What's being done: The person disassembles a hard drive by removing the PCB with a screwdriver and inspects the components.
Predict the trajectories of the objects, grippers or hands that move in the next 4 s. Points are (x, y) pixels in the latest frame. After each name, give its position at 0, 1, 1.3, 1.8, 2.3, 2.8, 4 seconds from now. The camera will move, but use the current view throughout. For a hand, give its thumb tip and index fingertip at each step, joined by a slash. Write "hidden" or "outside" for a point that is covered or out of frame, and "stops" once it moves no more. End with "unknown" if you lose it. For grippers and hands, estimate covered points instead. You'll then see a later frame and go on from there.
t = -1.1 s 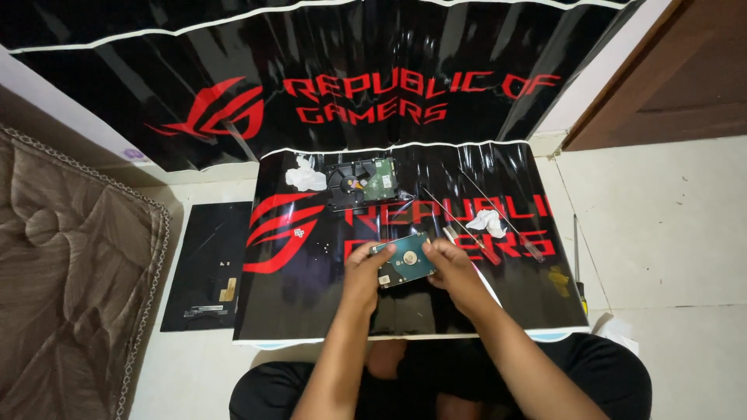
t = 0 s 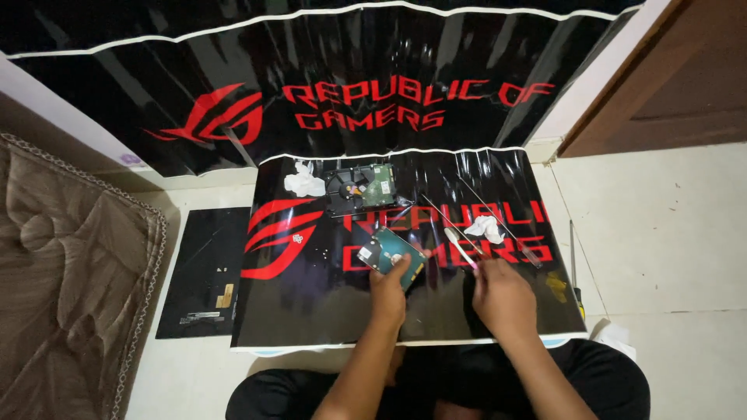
white and pink toothbrush: (468, 258) (433, 255) (430, 249) (466, 187) (436, 263) (429, 260) (410, 262)
left hand: (412, 252)/(399, 245) (418, 266)/(413, 257) (421, 267)/(416, 258) (422, 267)/(414, 250) (414, 264)/(411, 258) (415, 265)/(410, 256) (422, 267)/(422, 255)
right hand: (476, 274)/(481, 269) (456, 283)/(443, 258) (451, 277)/(440, 249) (485, 231)/(470, 194) (457, 293)/(447, 269) (450, 285)/(440, 264) (443, 285)/(427, 259)

